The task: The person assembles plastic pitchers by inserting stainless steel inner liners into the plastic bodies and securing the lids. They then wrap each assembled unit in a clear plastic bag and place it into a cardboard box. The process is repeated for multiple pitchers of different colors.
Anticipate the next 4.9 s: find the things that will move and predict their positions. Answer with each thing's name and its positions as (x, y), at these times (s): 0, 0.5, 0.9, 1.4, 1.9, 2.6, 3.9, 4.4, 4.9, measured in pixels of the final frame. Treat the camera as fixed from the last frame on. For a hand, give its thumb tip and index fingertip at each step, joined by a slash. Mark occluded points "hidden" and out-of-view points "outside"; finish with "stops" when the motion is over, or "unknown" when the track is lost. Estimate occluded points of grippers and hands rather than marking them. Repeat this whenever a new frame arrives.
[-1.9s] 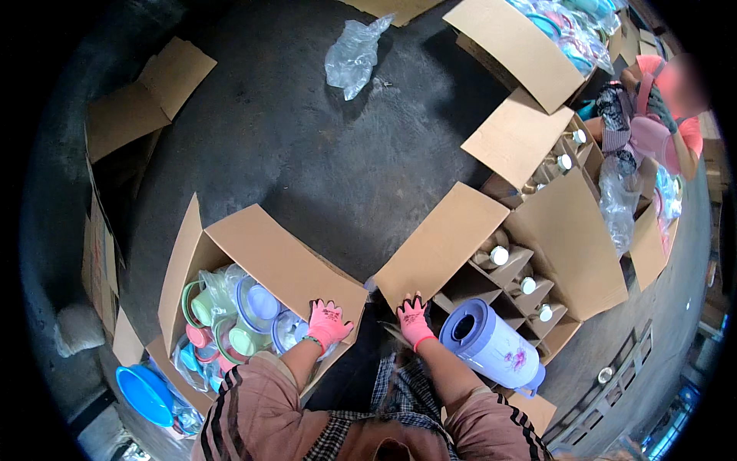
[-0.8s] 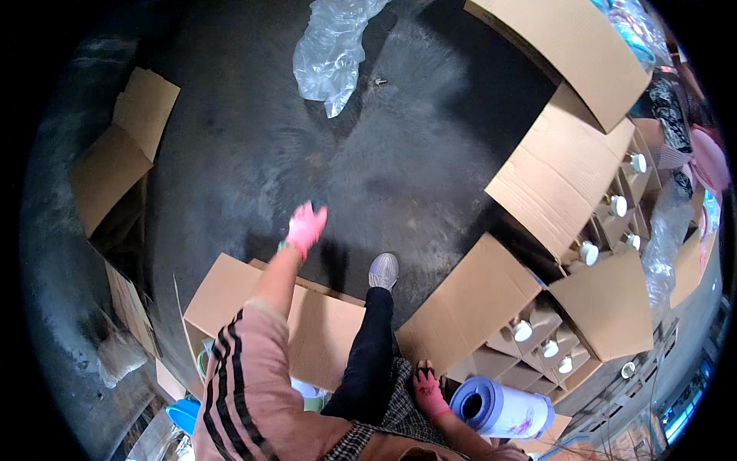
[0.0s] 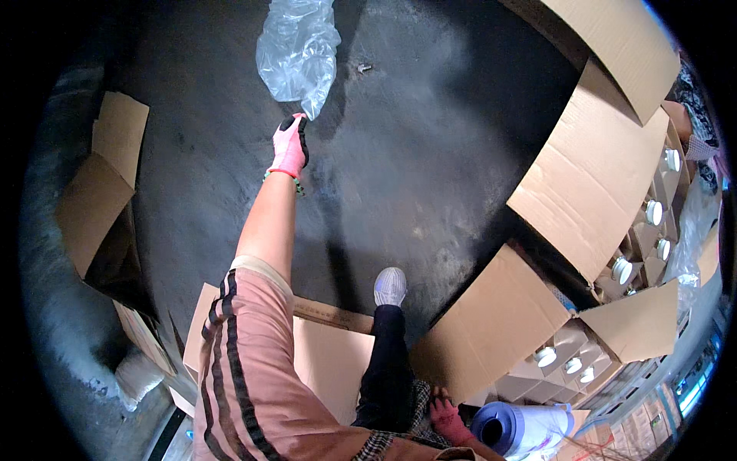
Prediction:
clear plastic bag: (298, 52) (307, 52) (347, 191) (375, 330) (384, 355) (363, 377) (349, 384) (354, 358) (369, 432)
left hand: (306, 113)/(305, 111) (317, 108)/(316, 106) (341, 332)/(340, 323) (341, 399)/(339, 393) (338, 393)/(334, 391) (341, 392)/(336, 389) (331, 386)/(323, 373) (308, 392)/(302, 387) (331, 446)/(324, 443)
right hand: (432, 415)/(432, 403) (431, 418)/(431, 407) (431, 410)/(432, 399) (434, 393)/(432, 385) (421, 378)/(421, 362) (433, 390)/(434, 373) (431, 459)/(436, 450) (428, 447)/(432, 440) (439, 434)/(444, 430)

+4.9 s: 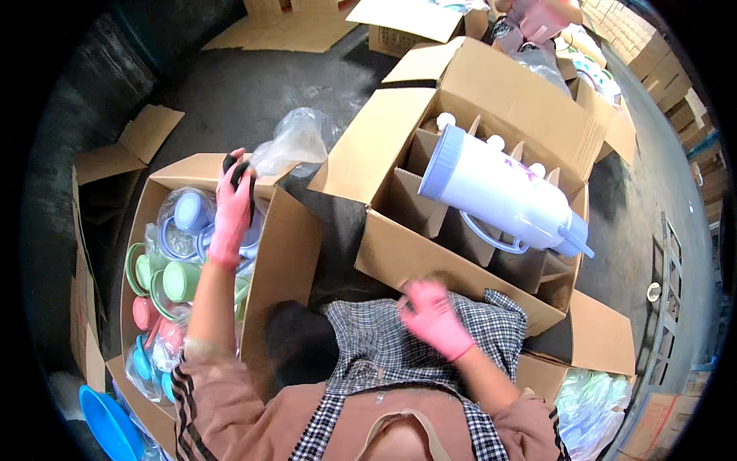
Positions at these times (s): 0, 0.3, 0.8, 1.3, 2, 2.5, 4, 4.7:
clear plastic bag: (294, 142) (352, 249) (429, 312) (246, 253) (214, 235) (424, 390) (538, 318) (416, 272)
purple plastic pitcher: (501, 194) (501, 194) (516, 206) (441, 314) (408, 316) hidden (403, 373) (403, 373)
left hand: (246, 178)/(243, 165) (332, 373)/(337, 364) (329, 397)/(317, 356) (170, 341)/(155, 324) (198, 373)/(187, 355) outside (402, 371)/(382, 290) (310, 324)/(321, 320)
right hand: (406, 308)/(410, 293) (481, 250)/(495, 234) (537, 218)/(553, 213) (540, 328)/(522, 341) (393, 403)/(393, 387) (568, 339)/(508, 295) (434, 404)/(457, 354) (488, 345)/(481, 320)

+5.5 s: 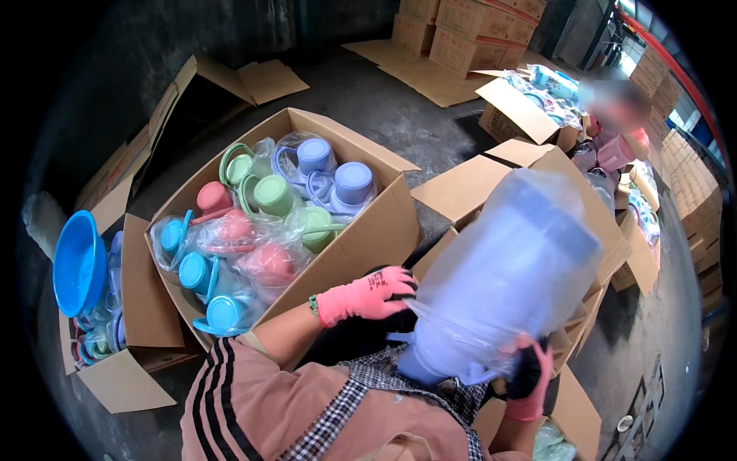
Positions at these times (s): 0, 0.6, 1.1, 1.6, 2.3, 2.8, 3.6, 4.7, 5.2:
clear plastic bag: (507, 271) (509, 275) (477, 238) (443, 235) (292, 102) (284, 115) (292, 123) (248, 145) (283, 127)
purple plastic pitcher: (495, 282) (502, 285) (447, 256) (419, 240) (266, 117) (252, 128) (266, 119) (213, 176) (256, 135)
left hand: (404, 308)/(411, 300) (384, 346)/(389, 344) (431, 334)/(436, 304) (398, 327)/(399, 297) (233, 160)/(241, 152) (236, 143)/(237, 142) (253, 146)/(245, 146) (229, 231)/(218, 216) (256, 161)/(252, 160)
right hand: (526, 338)/(524, 339) (497, 345)/(498, 336) (435, 325)/(441, 306) (406, 310)/(403, 308) (494, 354)/(507, 346) (492, 356)/(501, 350) (478, 338)/(492, 327) (290, 201)/(293, 196) (305, 188)/(315, 189)

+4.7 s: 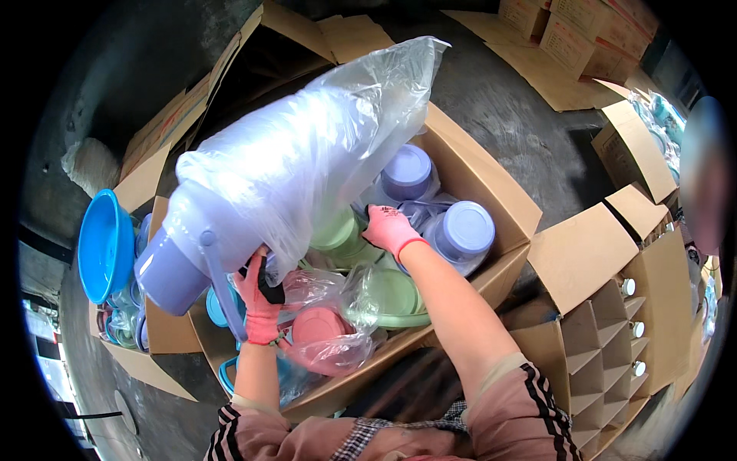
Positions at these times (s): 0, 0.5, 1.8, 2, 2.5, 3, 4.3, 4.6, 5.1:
clear plastic bag: (311, 150) (374, 126) (367, 162) stops
purple plastic pitcher: (253, 190) (328, 126) (371, 129) stops
left hand: (276, 263)/(260, 245) (323, 169)/(319, 162) unknown
right hand: (369, 223)/(374, 212) (393, 215)/(406, 216) outside outside outside outside unknown

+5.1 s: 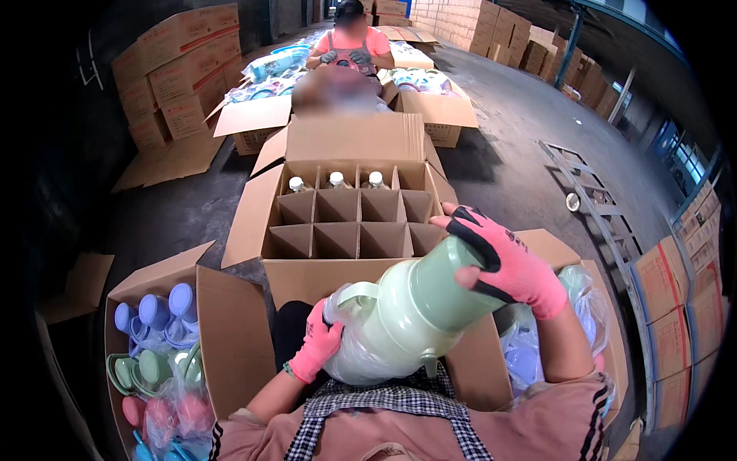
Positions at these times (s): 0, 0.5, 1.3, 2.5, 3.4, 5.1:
green plastic pitcher body: (397, 320) (420, 328) (383, 211) (360, 315) (370, 323) (370, 323)
crumpled clear plastic bag: (363, 352) (361, 335) (367, 343) (328, 356) stops
round green pitcher lid: hidden hidden (331, 117) (353, 259) (362, 236) (316, 217)
left hand: (344, 322)/(338, 302) (364, 343)/(352, 315) (365, 379)/(374, 368) (327, 275)/(326, 251) (336, 282)/(319, 242) (306, 230)/(310, 228)
right hand: (464, 275)/(461, 218) (502, 294)/(508, 264) (444, 267)/(451, 247) (394, 254)/(396, 244) (444, 206)/(409, 190) (376, 196)/(385, 183)

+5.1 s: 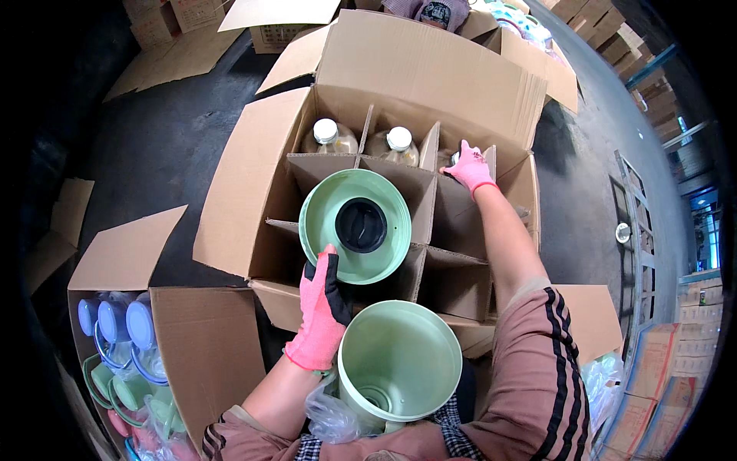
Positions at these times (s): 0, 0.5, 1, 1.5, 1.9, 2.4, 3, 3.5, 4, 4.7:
green plastic pitcher body: (397, 369) (397, 369) (397, 369) (397, 369) (397, 369) (398, 424) outside stops
round green pitcher lid: (355, 226) (350, 218) (228, 363) (227, 336) (274, 370) (292, 457) (435, 388) (418, 419) (411, 413) (411, 415)
shiny steel inner liner: (454, 164) (517, 149) (433, 274) (423, 322) (422, 374) (411, 417) (418, 445) hidden hidden hidden
left hand: (332, 254)/(339, 241) (301, 244)/(319, 221) (290, 320)/(331, 322) (251, 311)/(293, 303) (297, 353)/(330, 337) (311, 434)/(349, 417) (374, 460)/(373, 349) (382, 459)/(363, 393) (366, 452)/(375, 422) (373, 454)/(380, 428)
right hand: (446, 169)/(462, 153) (568, 134)/(580, 125) (549, 333)/(554, 318) (490, 338)/(470, 288) (436, 376)/(462, 302) (412, 428)/(410, 374) (524, 343)/(482, 312) (473, 429)/(458, 383) (432, 443)/(458, 402) (439, 440)/(451, 417)

